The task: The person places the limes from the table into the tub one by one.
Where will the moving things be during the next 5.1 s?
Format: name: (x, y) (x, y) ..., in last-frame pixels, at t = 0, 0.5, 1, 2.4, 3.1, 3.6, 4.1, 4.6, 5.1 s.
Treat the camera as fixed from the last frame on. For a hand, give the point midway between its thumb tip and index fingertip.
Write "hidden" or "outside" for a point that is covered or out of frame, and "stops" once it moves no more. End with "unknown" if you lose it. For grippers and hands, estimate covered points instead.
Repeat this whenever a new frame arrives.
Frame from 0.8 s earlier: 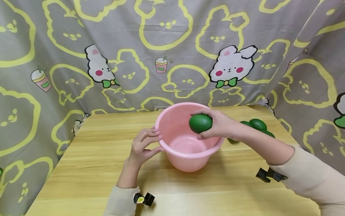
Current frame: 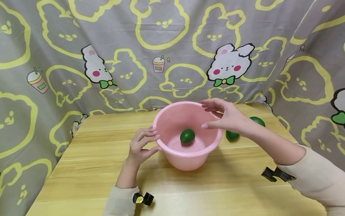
right hand: (203, 114) (209, 110) (218, 108) (233, 99) (236, 102) (237, 104) (237, 107) (237, 110) (235, 114)

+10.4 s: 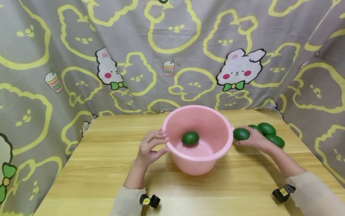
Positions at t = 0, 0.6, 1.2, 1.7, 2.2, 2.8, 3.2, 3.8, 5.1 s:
green lime: (241, 134) (242, 133) (245, 130) (247, 130) (251, 129) (252, 128) (251, 125) (247, 121) (222, 121)
right hand: (238, 136) (238, 135) (241, 133) (243, 133) (246, 132) (247, 130) (245, 128) (240, 124) (217, 126)

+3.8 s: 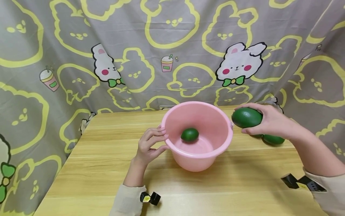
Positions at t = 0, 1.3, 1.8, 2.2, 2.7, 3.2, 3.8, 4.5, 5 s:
green lime: (247, 118) (222, 119) (213, 119) (208, 119) (206, 143) stops
right hand: (240, 120) (217, 123) (208, 123) (204, 122) (199, 124) (202, 120) (205, 115) (213, 113) (217, 112)

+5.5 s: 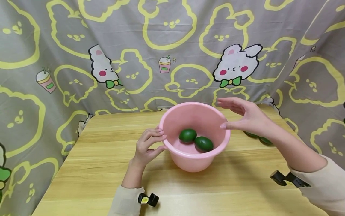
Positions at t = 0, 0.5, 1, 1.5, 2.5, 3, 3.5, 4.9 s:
right hand: (220, 114) (228, 114) (233, 116) (240, 116) (249, 119) (253, 122) (257, 122) (266, 123)

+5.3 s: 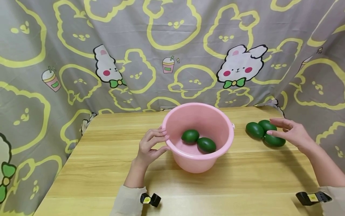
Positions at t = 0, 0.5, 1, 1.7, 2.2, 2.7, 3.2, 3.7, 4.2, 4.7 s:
green lime: (274, 140) (274, 140) (273, 140) (272, 144) (273, 147) (272, 144) stops
right hand: (271, 127) (271, 132) (271, 134) (268, 144) stops

